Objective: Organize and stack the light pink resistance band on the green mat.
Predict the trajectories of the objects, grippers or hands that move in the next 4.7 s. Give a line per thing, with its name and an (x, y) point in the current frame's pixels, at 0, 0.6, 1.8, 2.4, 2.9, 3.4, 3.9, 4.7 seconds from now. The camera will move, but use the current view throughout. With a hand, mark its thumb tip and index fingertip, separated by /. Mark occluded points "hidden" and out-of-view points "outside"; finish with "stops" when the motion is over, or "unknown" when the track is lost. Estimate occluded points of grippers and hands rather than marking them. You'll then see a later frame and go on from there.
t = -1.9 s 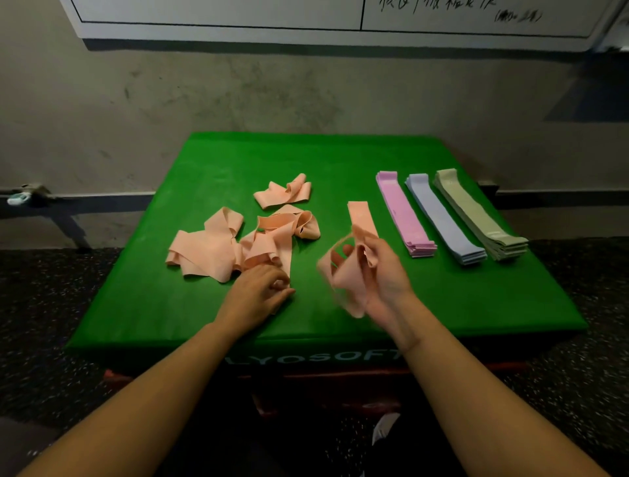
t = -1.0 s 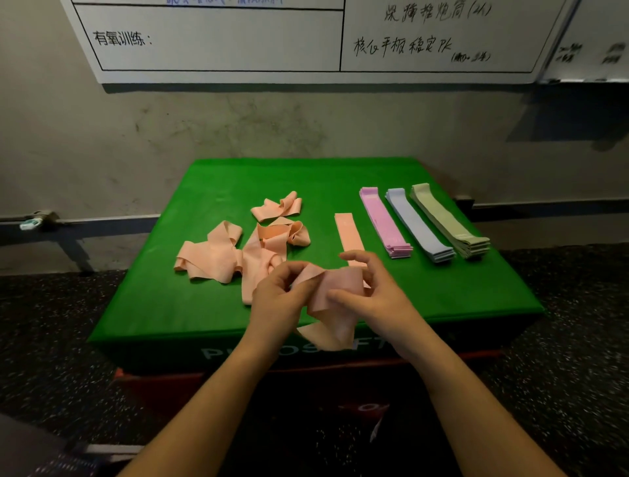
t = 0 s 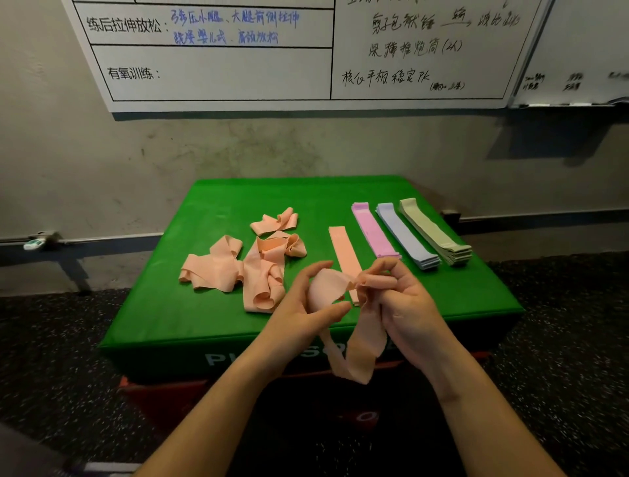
light pink resistance band: (356, 315) (346, 313) (337, 324) (353, 323) (348, 296) (349, 267) (353, 252) (355, 258)
left hand: (351, 302)/(336, 263) (334, 284)/(339, 280) (337, 281)/(343, 284) (354, 291)/(352, 285) (347, 258)/(352, 247) (333, 211)/(336, 209) (333, 217)/(331, 210) (333, 230)/(330, 225)
right hand: (360, 292)/(366, 277) (364, 293)/(361, 265) (353, 290)/(350, 269) (355, 268)/(349, 273) (353, 289)/(355, 274) (352, 294)/(350, 281) (367, 299)/(362, 293) (363, 301)/(358, 293)

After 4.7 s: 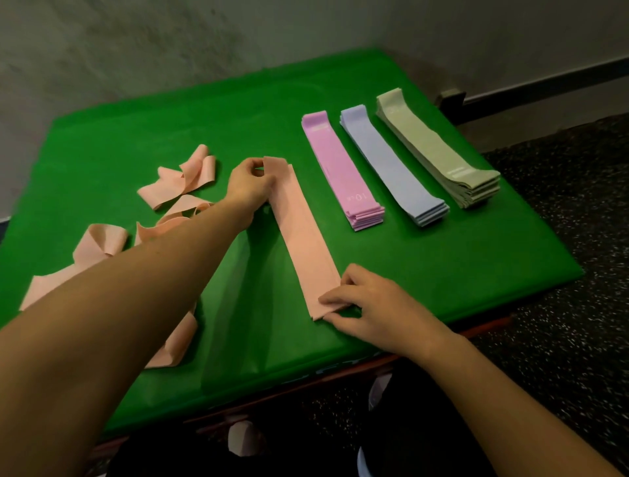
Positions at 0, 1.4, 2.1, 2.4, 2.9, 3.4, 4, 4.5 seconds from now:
light pink resistance band: (303, 238) (292, 224) stops
light pink resistance band: (179, 211) (179, 211) (166, 237) (193, 266) (221, 324) (209, 366) outside outside
left hand: (272, 176)/(267, 166) (170, 250)/(171, 238) (188, 277)/(180, 245) (189, 276)/(183, 259) (179, 271)/(175, 257) (223, 332)/(227, 325) (149, 429)/(141, 436) (155, 435)/(130, 472)
right hand: (323, 317)/(317, 296) (253, 291)/(243, 278) (194, 239)/(205, 241) (219, 246)/(227, 230) (223, 287)/(228, 288) (190, 287)/(200, 284) (259, 400)/(262, 348) (280, 425)/(285, 390)

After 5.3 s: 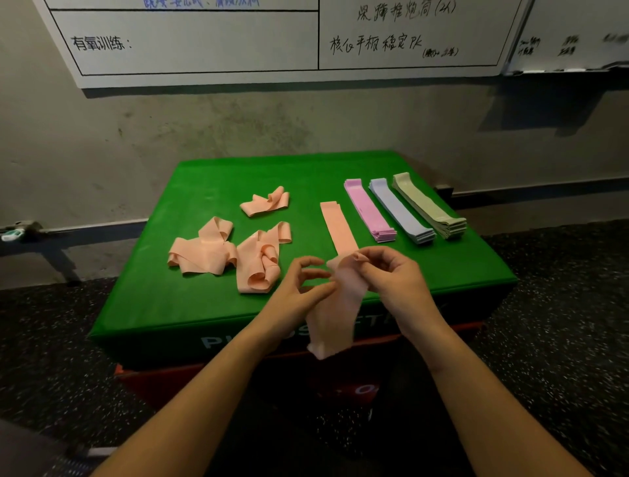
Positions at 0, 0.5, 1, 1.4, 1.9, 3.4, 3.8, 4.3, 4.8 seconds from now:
light pink resistance band: (335, 307) (334, 307) (337, 297) (333, 316) (353, 288) (355, 218) (352, 217) (348, 231) (349, 231)
left hand: (338, 281)/(327, 263) (338, 256)/(342, 255) (335, 259)/(344, 258) (331, 258)/(343, 255) (349, 256)/(364, 247) (325, 181)/(328, 180) (326, 188)/(325, 186) (331, 202)/(327, 201) (326, 203)/(323, 196)
right hand: (353, 260)/(350, 256) (348, 274)/(352, 255) (356, 270)/(356, 265) (355, 267)/(354, 262) (358, 247)/(356, 240) (385, 274)/(369, 258) (368, 264)/(367, 259) (355, 280)/(355, 275) (361, 262)/(359, 260)

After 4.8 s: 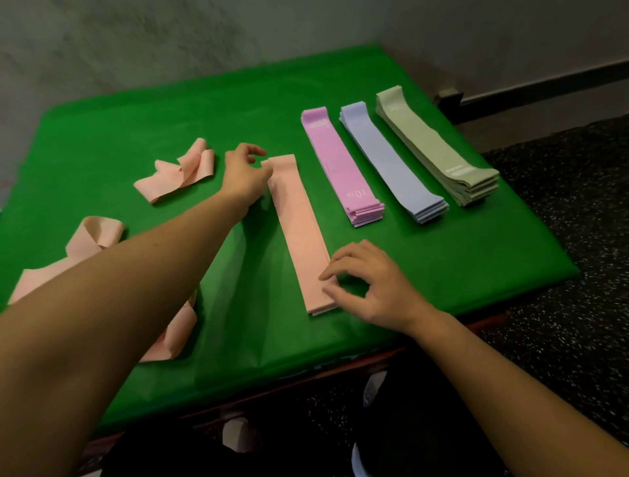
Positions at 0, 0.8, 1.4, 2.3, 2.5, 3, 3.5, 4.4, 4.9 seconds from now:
light pink resistance band: (300, 231) (287, 260) stops
light pink resistance band: (176, 173) (176, 173) (171, 200) (176, 260) (176, 331) (243, 382) (196, 444) outside (255, 449)
left hand: (269, 164)/(263, 151) (181, 224)/(172, 219) (181, 222)/(143, 194) (99, 228)/(101, 226) (101, 271)/(122, 271) (157, 383)/(150, 359) outside/(54, 406) outside/(240, 461) (172, 461)/(183, 473)
right hand: (324, 287)/(322, 278) (201, 203)/(186, 186) (188, 193)/(194, 187) (210, 235)/(211, 239) (219, 293)/(221, 304) (270, 291)/(263, 308) (279, 378)/(294, 377) (241, 393)/(205, 401) (316, 341)/(309, 365)

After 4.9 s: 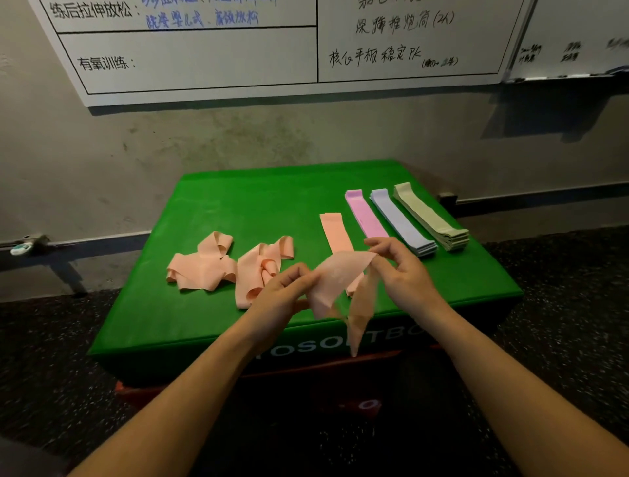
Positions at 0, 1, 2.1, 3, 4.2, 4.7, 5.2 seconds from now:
light pink resistance band: (344, 287) (336, 307) (342, 292) (321, 276) (322, 264) (342, 241) (349, 241)
left hand: (320, 274)/(316, 291) (333, 283)/(318, 270) (320, 268)/(334, 271) (290, 243)/(296, 241) (275, 229)/(274, 227) (312, 219)/(313, 211) (327, 225)/(332, 216)
right hand: (368, 256)/(366, 260) (336, 270)/(344, 271) (336, 257)/(337, 252) (345, 297)/(349, 297) (359, 319)/(351, 276) (369, 283)/(364, 278) (358, 282)/(354, 280)

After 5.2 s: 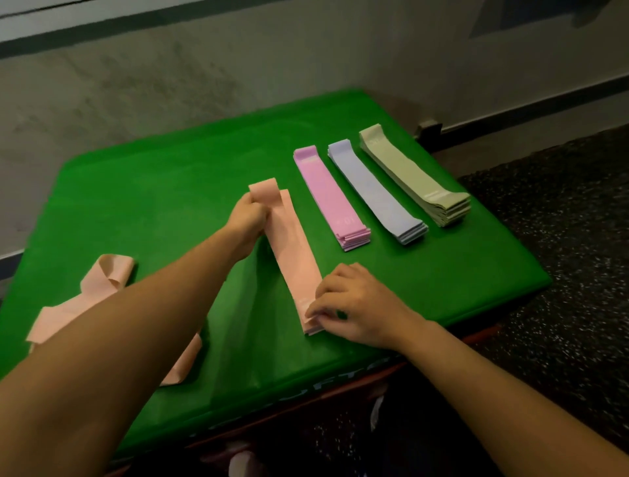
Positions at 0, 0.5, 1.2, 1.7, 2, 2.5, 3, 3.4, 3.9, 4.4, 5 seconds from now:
light pink resistance band: (292, 253) (295, 258) (281, 260) stops
light pink resistance band: (184, 362) (184, 362) (184, 362) (174, 339) (189, 330) (197, 366) (227, 374) (227, 418) outside outside outside
left hand: (266, 216)/(273, 199) (268, 206)/(258, 190) (171, 338)/(173, 322) (178, 368)/(168, 358) (183, 370)/(174, 356) (184, 373)/(176, 362) (168, 370)/(180, 349) (212, 373)/(204, 347) (205, 436)/(225, 457) outside (216, 476)/(228, 469)
right hand: (314, 318)/(309, 312) (310, 324)/(309, 313) (210, 338)/(197, 314) (188, 324)/(193, 321) (219, 296)/(219, 302) (203, 348)/(213, 350) (227, 304)/(220, 316) (231, 363)/(225, 360) (303, 437)/(304, 435) outside outside/(292, 447)

